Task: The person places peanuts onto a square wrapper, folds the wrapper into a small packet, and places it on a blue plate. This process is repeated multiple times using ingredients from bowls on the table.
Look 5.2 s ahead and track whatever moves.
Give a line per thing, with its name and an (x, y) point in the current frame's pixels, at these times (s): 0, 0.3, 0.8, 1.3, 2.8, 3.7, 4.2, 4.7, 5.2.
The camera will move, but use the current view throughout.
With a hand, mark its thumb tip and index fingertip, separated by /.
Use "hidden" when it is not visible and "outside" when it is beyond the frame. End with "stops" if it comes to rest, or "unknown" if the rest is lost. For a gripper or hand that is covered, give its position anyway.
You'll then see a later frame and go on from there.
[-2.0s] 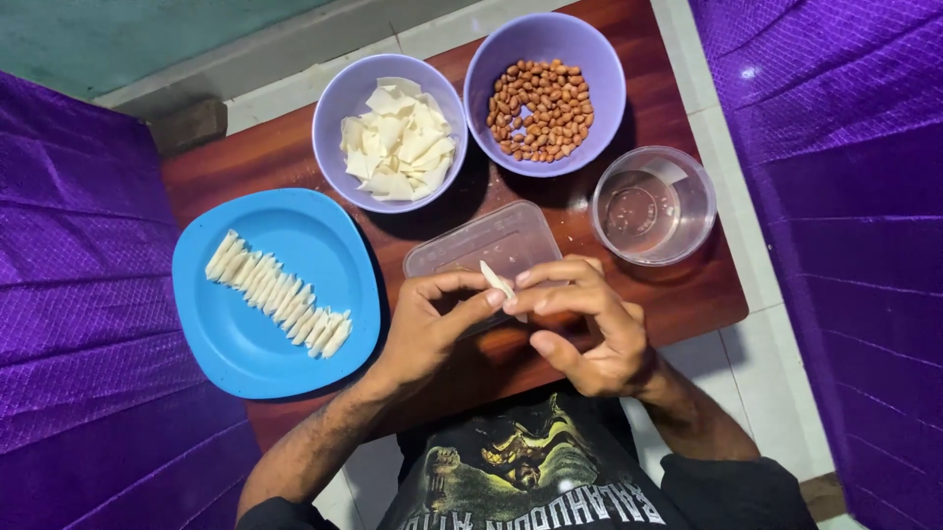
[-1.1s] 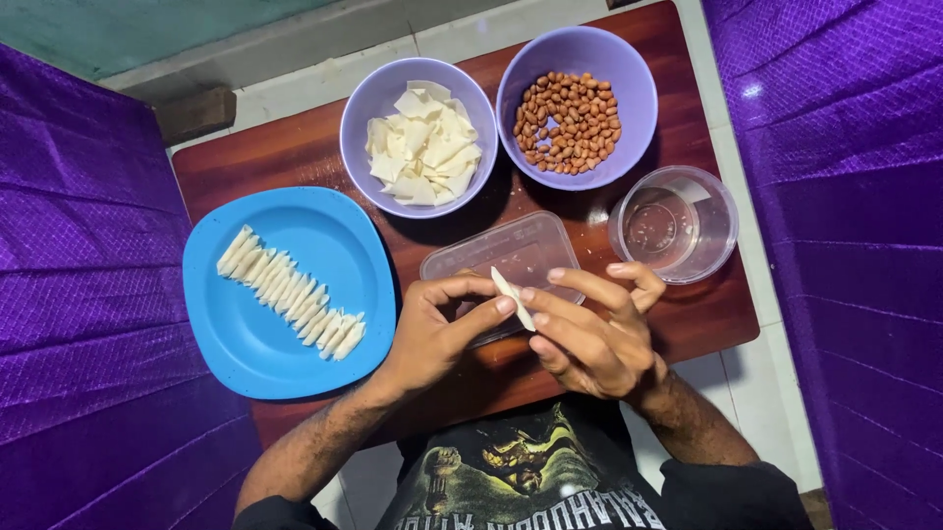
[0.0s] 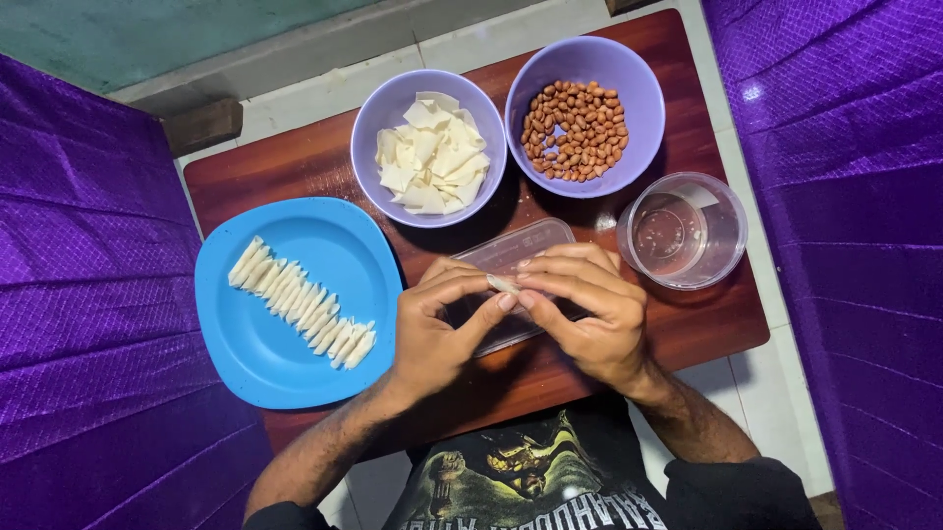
rolled white wrapper packet: (505, 287) (505, 287) (501, 281) (495, 283) (500, 286) (410, 351) (303, 334) (250, 280) (248, 280)
left hand: (510, 297)/(506, 285) (512, 295)/(511, 285) (506, 292)/(502, 284) (498, 289)/(498, 281) (508, 298)/(481, 246) (388, 369)/(385, 370) (274, 356)/(261, 355) (215, 298)/(207, 299) (217, 299)/(210, 302)
right hand: (522, 292)/(520, 281) (519, 286)/(516, 280) (508, 305)/(509, 287) (497, 314)/(518, 273) (510, 295)/(547, 316) (407, 368)/(368, 306) (292, 337)/(269, 323) (256, 284)/(243, 277) (255, 278)/(243, 276)

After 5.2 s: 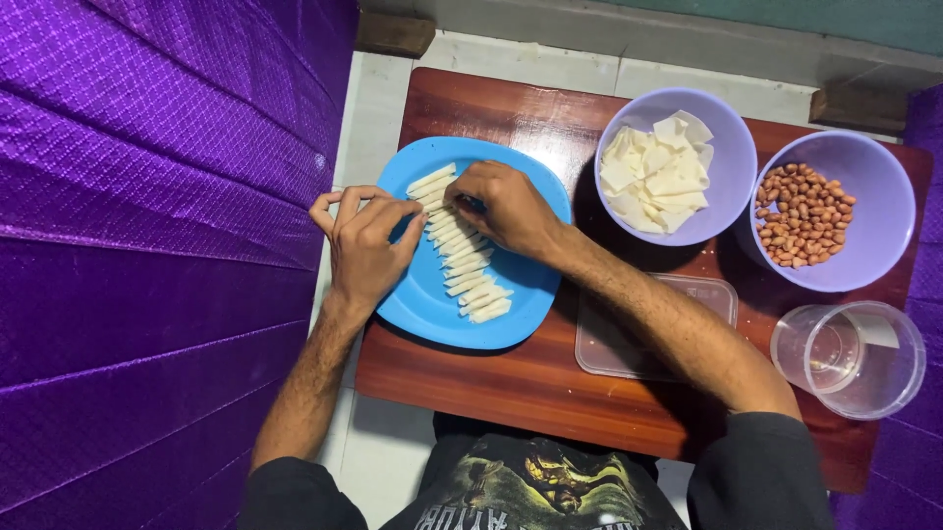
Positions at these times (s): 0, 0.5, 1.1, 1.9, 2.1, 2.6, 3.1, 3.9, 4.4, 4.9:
square white wrapper: hidden hidden hidden (651, 152) (676, 157) (699, 161) (647, 157) (736, 176) (756, 224) (797, 268)
left hand: (423, 211)/(420, 211) (481, 271)/(446, 188) (488, 268)/(454, 184) (574, 232)/(581, 177) (648, 206)/(665, 148) (676, 162)/(683, 151) (627, 178)/(646, 146) (730, 187)/(728, 185) (752, 224)/(738, 234) (759, 284)/(734, 292)
right hand: (455, 208)/(450, 202) (483, 204)/(477, 193) (527, 256)/(530, 248) (662, 196)/(648, 161) (685, 171)/(674, 157) (718, 176)/(708, 149) (666, 165)/(651, 153) (753, 172)/(748, 169) (767, 221)/(760, 206) (814, 248)/(802, 247)

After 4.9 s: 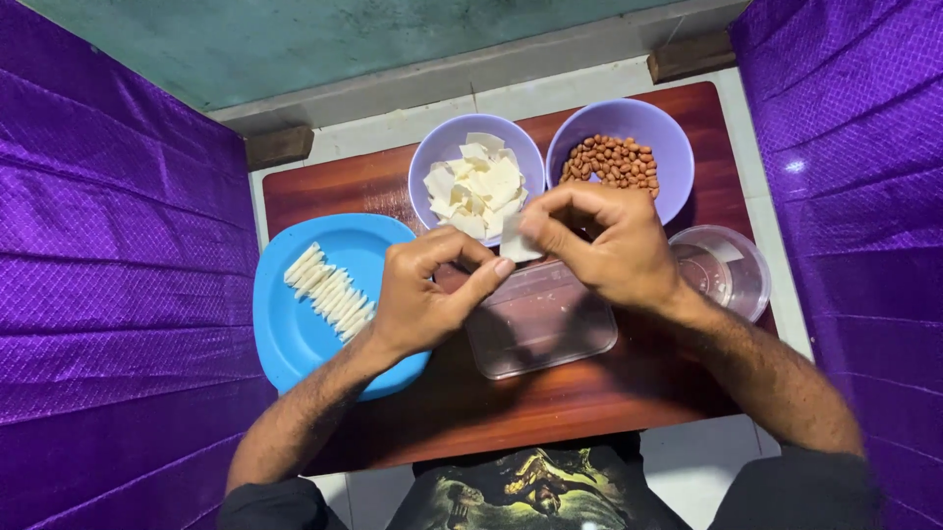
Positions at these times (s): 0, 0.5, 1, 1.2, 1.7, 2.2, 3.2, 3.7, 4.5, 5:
square white wrapper: (519, 238) (530, 288) (533, 303) (533, 302) (535, 294) (537, 308) (538, 282) (542, 277) (497, 280) (496, 306)
left hand: (507, 261)/(494, 275) (515, 314)/(516, 295) (518, 313)/(510, 313) (516, 313)/(510, 307) (532, 293)/(535, 278) (524, 306)/(526, 312) (513, 282)/(501, 253) (519, 273)/(506, 245) (491, 277)/(483, 248) (496, 297)/(482, 261)
right hand: (521, 217)/(515, 220) (549, 287)/(535, 301) (547, 311)/(550, 315) (544, 314)/(551, 315) (565, 290)/(556, 275) (574, 335)/(552, 318) (551, 274)/(548, 282) (563, 261)/(549, 286) (509, 288)/(508, 286) (498, 299)/(495, 295)

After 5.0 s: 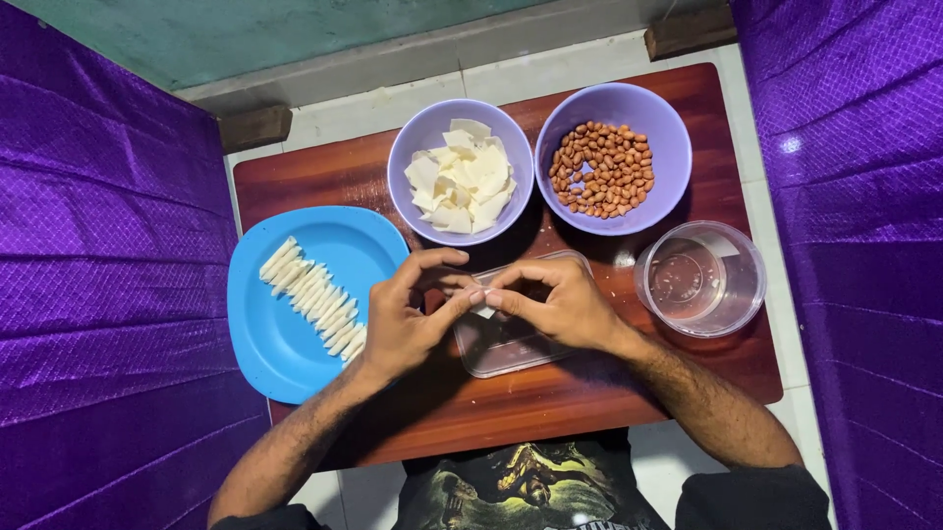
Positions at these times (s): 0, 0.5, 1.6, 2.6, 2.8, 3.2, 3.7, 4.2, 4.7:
square white wrapper: (483, 303) (494, 315) (523, 305) (523, 308) (521, 308) (519, 308) stops
left hand: (483, 294)/(468, 257) (488, 322)/(476, 294) (528, 363)/(524, 327) (532, 366)/(532, 318) (529, 366)/(531, 316) (523, 367)/(536, 323) (529, 246)/(560, 220) (614, 214)/(623, 123) (565, 165)/(592, 158)
right hand: (485, 297)/(483, 291) (493, 300)/(482, 293) (548, 332)/(530, 318) (635, 225)/(623, 214) (594, 196)/(578, 161) (586, 206)/(567, 177) (620, 169)/(616, 153) (649, 149)/(638, 139) (660, 143)/(644, 135)

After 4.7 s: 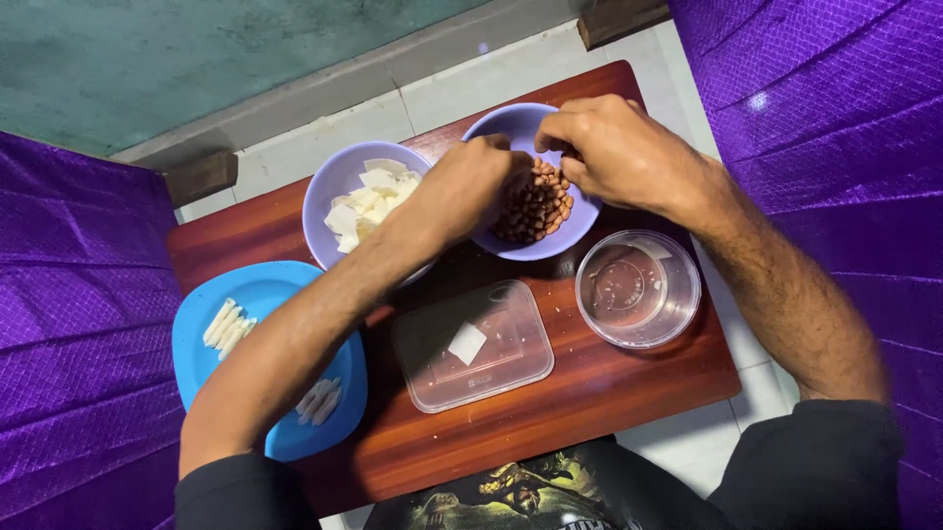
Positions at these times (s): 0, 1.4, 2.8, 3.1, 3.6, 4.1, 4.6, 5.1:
left hand: (489, 187)/(516, 175) (491, 198)/(495, 197) (499, 183)/(502, 180) (479, 188)/(521, 168) (485, 194)/(517, 171) (482, 185)/(516, 168) (481, 184)/(476, 181) (496, 172)/(496, 169)
right hand: (574, 156)/(557, 150) (547, 240)/(516, 180) (535, 162)/(541, 154) (548, 162)/(531, 160) (546, 175)/(544, 152) (516, 161)/(525, 142) (531, 172)/(528, 163) (547, 178)/(536, 162)

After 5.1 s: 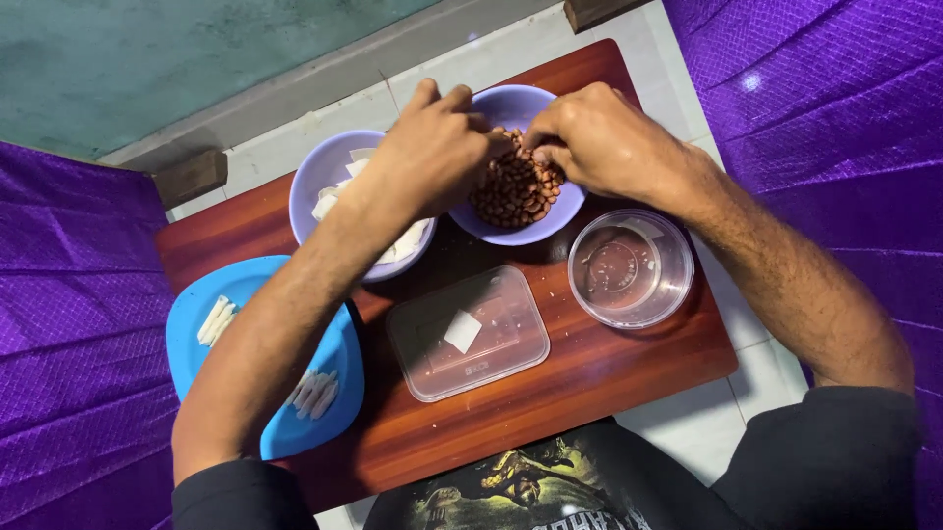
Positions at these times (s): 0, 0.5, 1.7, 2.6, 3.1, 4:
brown peanut: hidden hidden (471, 312) (463, 346) (461, 351) hidden
left hand: (484, 157)/(484, 155) (448, 224)/(449, 210) (446, 359)/(447, 351) stops
right hand: (535, 161)/(524, 145) (514, 171)/(510, 168) (482, 317)/(466, 307) (467, 351)/(468, 346) (464, 353)/(465, 350) (461, 341)/(464, 337)

